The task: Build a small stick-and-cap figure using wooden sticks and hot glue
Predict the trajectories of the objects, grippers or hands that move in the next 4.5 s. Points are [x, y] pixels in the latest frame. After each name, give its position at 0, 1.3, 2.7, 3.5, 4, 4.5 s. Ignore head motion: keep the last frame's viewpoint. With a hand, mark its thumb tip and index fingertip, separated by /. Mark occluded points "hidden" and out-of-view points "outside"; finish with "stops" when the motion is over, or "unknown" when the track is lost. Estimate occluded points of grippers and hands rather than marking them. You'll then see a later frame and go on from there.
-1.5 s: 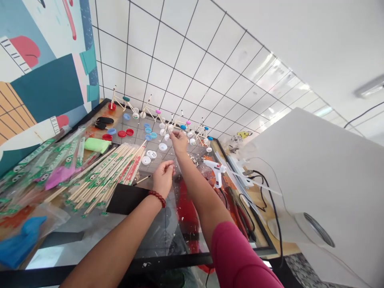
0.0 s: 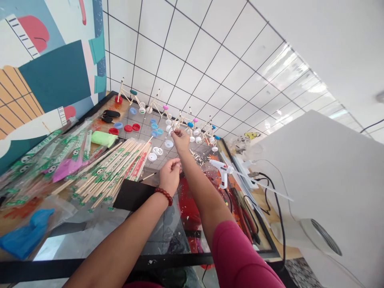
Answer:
wooden stick fork frame with white cap wheel: [172, 134] [191, 169] [177, 161] [187, 170] [194, 183] [204, 174]
left hand: [182, 164]/[181, 161] [199, 163]/[190, 161] [182, 154]/[176, 155] [190, 164]/[183, 163] [204, 179]/[194, 175] [206, 183]/[198, 174]
right hand: [170, 131]/[172, 131] [189, 177]/[188, 176] [228, 164]/[221, 162] [220, 170]/[213, 178] [207, 170]/[197, 171] [210, 169]/[203, 173]

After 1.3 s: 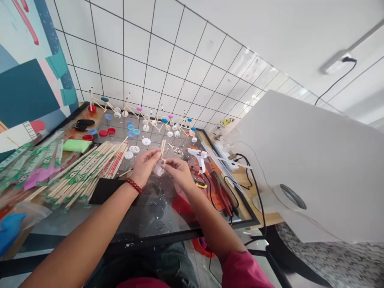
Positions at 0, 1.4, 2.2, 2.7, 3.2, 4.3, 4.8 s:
wooden stick fork frame with white cap wheel: [161, 159] [149, 154] [159, 161] [166, 171] [175, 161] [171, 173] [170, 174]
left hand: [164, 151]/[161, 152] [153, 148]/[147, 149] [161, 155]/[155, 155] [174, 166]/[167, 164] [177, 169]/[171, 163] [177, 173]/[170, 170] [178, 172]/[168, 173]
right hand: [159, 166]/[161, 166] [192, 148]/[189, 148] [185, 154]/[183, 163] [174, 156]/[170, 161] [176, 155]/[174, 161] [172, 158]/[175, 165] [168, 163]/[170, 170]

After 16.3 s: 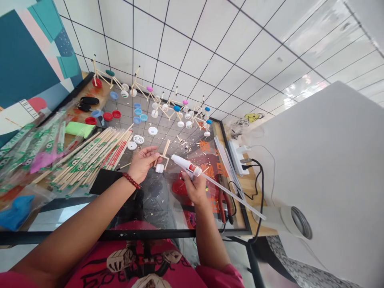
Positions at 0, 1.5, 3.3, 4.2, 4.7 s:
wooden stick fork frame with white cap wheel: [163, 158] [174, 158] [165, 155] stops
white hot glue gun: hidden [199, 163] [189, 171] [190, 170] [185, 171]
left hand: [163, 153]/[157, 148] [177, 171]/[173, 158] [171, 158]/[169, 160] [171, 159]/[170, 159] [170, 159]/[166, 158]

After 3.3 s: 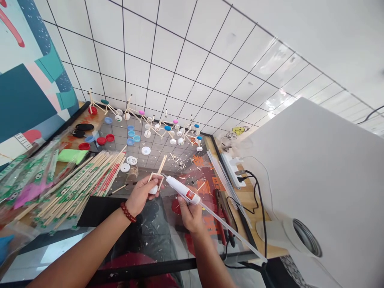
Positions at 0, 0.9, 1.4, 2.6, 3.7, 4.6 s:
white hot glue gun: [183, 190] [185, 189] [179, 191] [187, 186] [200, 163] [229, 167]
left hand: [163, 179]/[162, 180] [163, 179]/[163, 179] [163, 179]/[159, 179] [161, 182]/[156, 174] [161, 182]/[154, 172] [161, 182]/[154, 172]
right hand: [178, 197]/[179, 192] [180, 195]/[180, 190] [176, 198]/[175, 189] [181, 191]/[180, 187] [196, 167]/[198, 163] [217, 169]/[222, 167]

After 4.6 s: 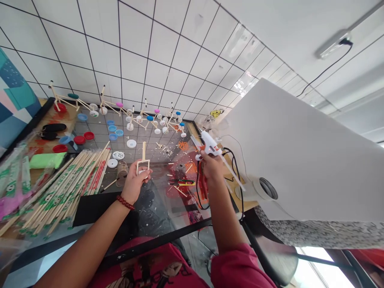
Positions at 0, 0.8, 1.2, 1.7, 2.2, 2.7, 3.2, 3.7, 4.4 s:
wooden stick fork frame with white cap wheel: [143, 162] [143, 161] [143, 160] [144, 161] [143, 161] [149, 165] [150, 166] [151, 167] [153, 169]
white hot glue gun: [209, 145] [187, 151] stops
left hand: [152, 170]/[143, 163] [152, 170]/[145, 164] [152, 170]/[145, 164] [153, 170]/[145, 164] [151, 168]/[147, 166] [155, 173]/[153, 172] [156, 175]/[155, 171] stops
right hand: [200, 150]/[204, 148] [184, 158]/[186, 155] [200, 167]/[202, 163] [194, 186]/[193, 185] [168, 170]/[164, 170] [154, 167]/[152, 162] [157, 166]/[154, 167] [153, 169]/[152, 169] [157, 170]/[156, 170]

